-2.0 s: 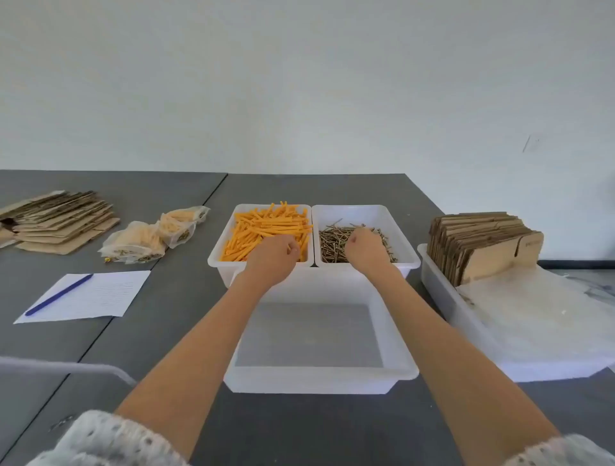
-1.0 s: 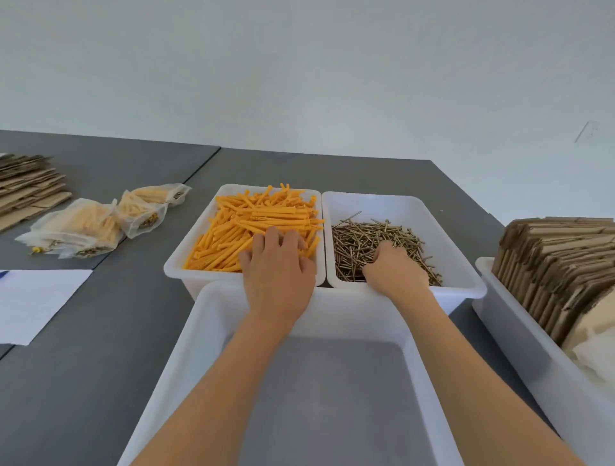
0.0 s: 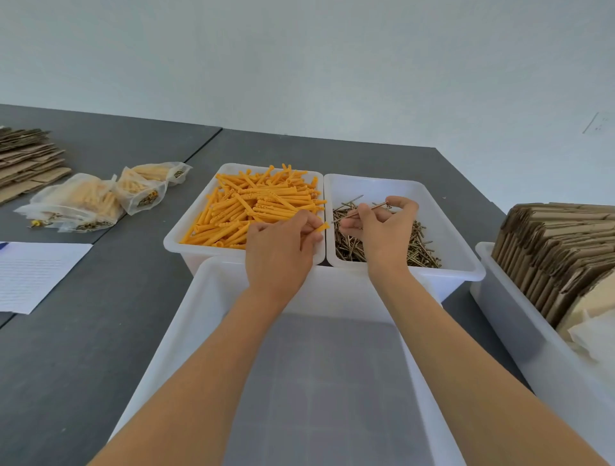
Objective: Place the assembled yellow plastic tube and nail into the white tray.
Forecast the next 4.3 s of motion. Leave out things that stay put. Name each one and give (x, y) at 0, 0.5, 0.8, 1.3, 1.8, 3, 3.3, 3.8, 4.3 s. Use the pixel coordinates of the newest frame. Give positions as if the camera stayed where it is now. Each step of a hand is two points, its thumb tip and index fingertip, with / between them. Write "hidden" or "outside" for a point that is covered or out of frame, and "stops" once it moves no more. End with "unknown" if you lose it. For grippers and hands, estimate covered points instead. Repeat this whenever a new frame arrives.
yellow plastic tube: (318, 229) (318, 215) (396, 278) (336, 315) hidden (357, 323) stops
metal nail: (357, 213) (329, 206) (417, 275) hidden hidden (393, 327) stops
yellow plastic tube: hidden hidden hidden hidden hidden (319, 205) (317, 211) (328, 220) (333, 222)
metal nail: hidden hidden hidden hidden hidden hidden (376, 187) (373, 215) (368, 205)
left hand: (315, 228)/(318, 224) (317, 215)/(318, 211) (392, 279)/(397, 276) (368, 320)/(385, 324) (397, 312)/(389, 310) (311, 227)/(323, 210) (319, 213)/(321, 206) (331, 221)/(320, 242) (328, 217)/(318, 234)
right hand: (365, 208)/(384, 198) (390, 190)/(356, 214) (408, 221)/(396, 216) (395, 222)/(383, 217) (394, 222)/(379, 222) (392, 214)/(389, 209) (361, 203)/(369, 197) (375, 201)/(357, 211) (371, 197)/(359, 205)

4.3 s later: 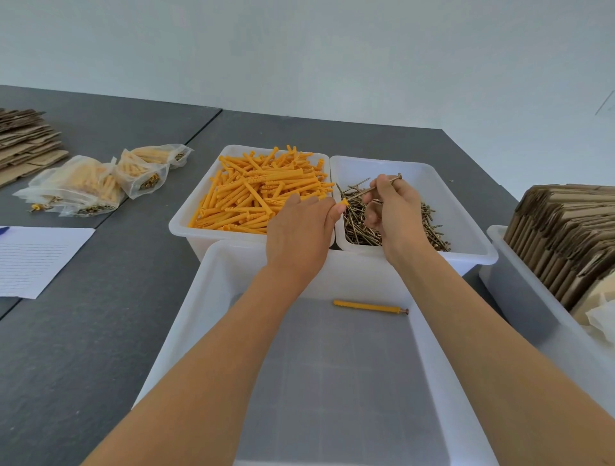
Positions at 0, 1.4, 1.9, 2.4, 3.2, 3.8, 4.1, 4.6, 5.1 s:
yellow plastic tube: (343, 205) (408, 335) hidden hidden (370, 310) stops
metal nail: (379, 187) (418, 334) (408, 320) (409, 314) stops
metal nail: hidden hidden hidden hidden hidden hidden (394, 191) (387, 190) (365, 194)
left hand: (338, 199)/(327, 218) (396, 317)/(395, 317) (385, 304)/(389, 307) (391, 302)/(393, 305) (319, 216)/(311, 204) (304, 218)/(317, 212) (333, 203)/(333, 199) (344, 200)/(337, 204) (346, 203)/(340, 208)
right hand: (382, 178)/(370, 187) (411, 206)/(394, 197) (404, 205)/(387, 200) (403, 203)/(385, 203) (364, 227)/(374, 234) (392, 213)/(384, 203) (400, 192)/(406, 181) (397, 185)/(410, 179) (381, 175)/(368, 195)

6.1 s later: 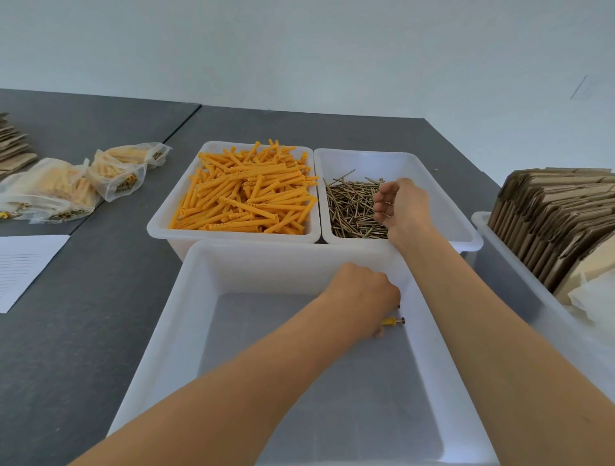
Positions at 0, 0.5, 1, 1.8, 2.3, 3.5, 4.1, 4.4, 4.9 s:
yellow plastic tube: (387, 322) (385, 314) (387, 312) (360, 311) stops
yellow plastic tube: hidden hidden hidden hidden hidden (316, 195) (319, 192) (374, 221) (380, 333)
metal nail: hidden hidden hidden hidden hidden (377, 186) (353, 177) (409, 182) (409, 332)
left hand: (382, 321)/(377, 306) (369, 302)/(370, 300) (372, 299)/(376, 294) (395, 258)/(380, 256) (287, 212)/(270, 197) (301, 198)/(303, 198) (305, 188)/(307, 190) (369, 227)/(370, 226) (357, 309)/(362, 312)
right hand: (395, 190)/(380, 190) (393, 191)/(378, 191) (390, 192)/(377, 191) (389, 193)/(376, 193) (345, 226)/(351, 232) (408, 176)/(408, 169) (401, 168)/(385, 167) (411, 193)/(398, 185) (407, 195)/(394, 186)

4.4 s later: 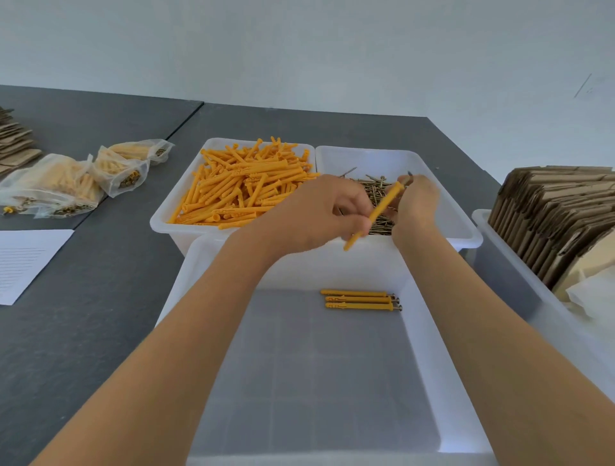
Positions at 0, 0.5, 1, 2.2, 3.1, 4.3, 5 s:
yellow plastic tube: (374, 216) (380, 328) (382, 328) (390, 314) (392, 315) (365, 319) (386, 318)
metal nail: (408, 178) (408, 327) (405, 330) (400, 315) stops
left hand: (369, 223)/(370, 222) (356, 304)/(361, 307) (372, 306)/(377, 300) (377, 297)/(378, 298) (383, 298)/(382, 300) (389, 276)/(379, 274) (383, 304)/(376, 300)
right hand: (412, 190)/(398, 183) (408, 192)/(394, 183) (406, 193)/(391, 183) (403, 191)/(394, 181) (400, 190)/(393, 181) stops

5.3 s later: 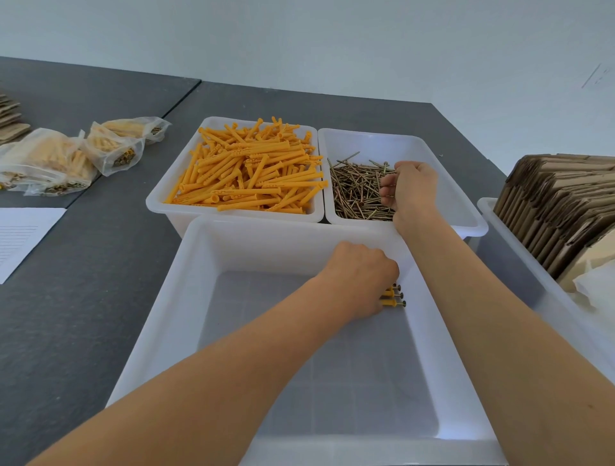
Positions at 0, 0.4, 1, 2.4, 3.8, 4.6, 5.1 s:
yellow plastic tube: (386, 303) (387, 301) (393, 303) (362, 299) stops
yellow plastic tube: hidden hidden hidden (329, 180) (328, 178) (329, 175) (327, 118)
metal nail: hidden hidden hidden hidden (368, 158) (354, 162) (348, 82)
left hand: (382, 289)/(376, 287) (382, 287)/(376, 284) (397, 284)/(383, 275) (311, 178)/(313, 179) (310, 176)/(312, 180) (317, 177)/(315, 177) (315, 129)/(326, 135)
right hand: (401, 173)/(395, 166) (401, 174)/(396, 165) (400, 174)/(395, 165) (382, 178)/(367, 181) (369, 162)/(362, 152) (361, 168)/(339, 159) (406, 168)/(402, 157)

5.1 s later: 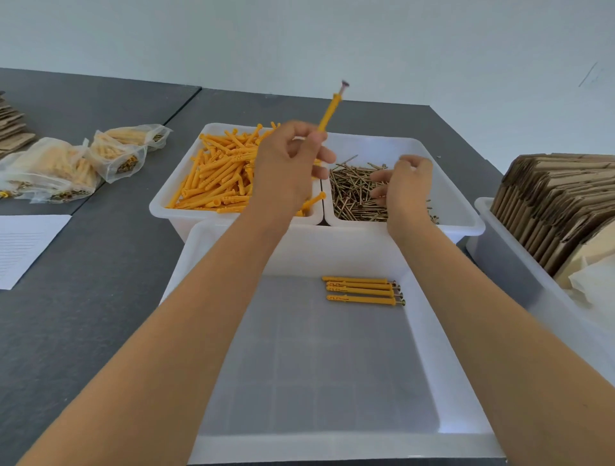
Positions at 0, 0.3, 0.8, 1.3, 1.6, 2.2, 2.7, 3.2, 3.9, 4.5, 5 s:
yellow plastic tube: (324, 123) (350, 150) (360, 315) (380, 320) (385, 314) (384, 308) (386, 308) (362, 306) stops
metal nail: (343, 87) (363, 89) (405, 291) (407, 321) (404, 313) stops
yellow plastic tube: hidden hidden hidden hidden hidden hidden hidden hidden hidden (326, 187) (326, 214)
left hand: (313, 134)/(323, 139) (354, 149)/(357, 156) (369, 317)/(365, 310) (375, 313)/(373, 299) (377, 301)/(372, 297) (377, 292)/(373, 290) (377, 291)/(372, 288) (394, 213)/(380, 225) (298, 202)/(296, 193) (298, 189)/(309, 187) (323, 176)/(325, 185)
right hand: (403, 170)/(399, 159) (405, 174)/(399, 166) (402, 177)/(399, 169) (399, 179)/(396, 168) (400, 179)/(396, 167) (398, 178)/(394, 168) (396, 178)/(392, 168) (392, 176)/(388, 171) (351, 207)/(363, 215) (365, 208)/(369, 210) (401, 156)/(391, 147)

